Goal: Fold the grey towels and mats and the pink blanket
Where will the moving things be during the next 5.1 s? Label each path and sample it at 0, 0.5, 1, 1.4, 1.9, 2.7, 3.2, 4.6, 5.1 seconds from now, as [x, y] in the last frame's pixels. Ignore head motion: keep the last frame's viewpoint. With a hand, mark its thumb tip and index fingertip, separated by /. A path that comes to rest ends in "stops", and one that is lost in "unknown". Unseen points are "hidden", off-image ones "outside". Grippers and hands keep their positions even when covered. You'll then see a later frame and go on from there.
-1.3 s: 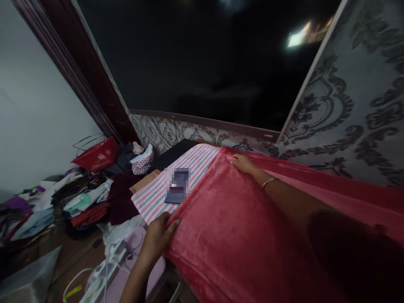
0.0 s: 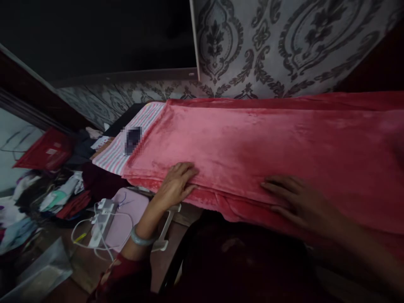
pink fleece blanket: [278, 156] [294, 160] [288, 151] [305, 157] [315, 153] [335, 146] [304, 152] hidden [293, 148]
left hand: [198, 186]/[199, 173] [189, 180]/[193, 178] [274, 145]/[280, 133] [306, 138]/[307, 124] [303, 136]/[304, 125] [304, 135]/[306, 125] [306, 136]/[306, 125] [297, 137]/[299, 128] [290, 138]/[296, 129]
right hand: [273, 202]/[259, 185] [278, 201]/[267, 196] [296, 197]/[287, 183] outside unknown

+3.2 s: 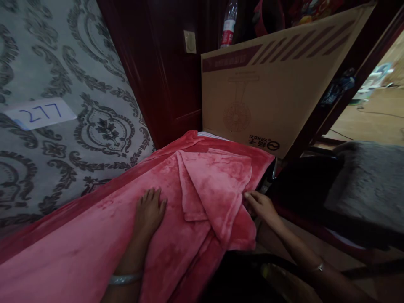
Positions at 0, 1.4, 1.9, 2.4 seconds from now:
pink fleece blanket: [167, 215] hidden [173, 200] [175, 197]
left hand: [163, 199]/[159, 190] [160, 202]/[158, 193] [158, 205]/[158, 194] [156, 208]/[157, 194]

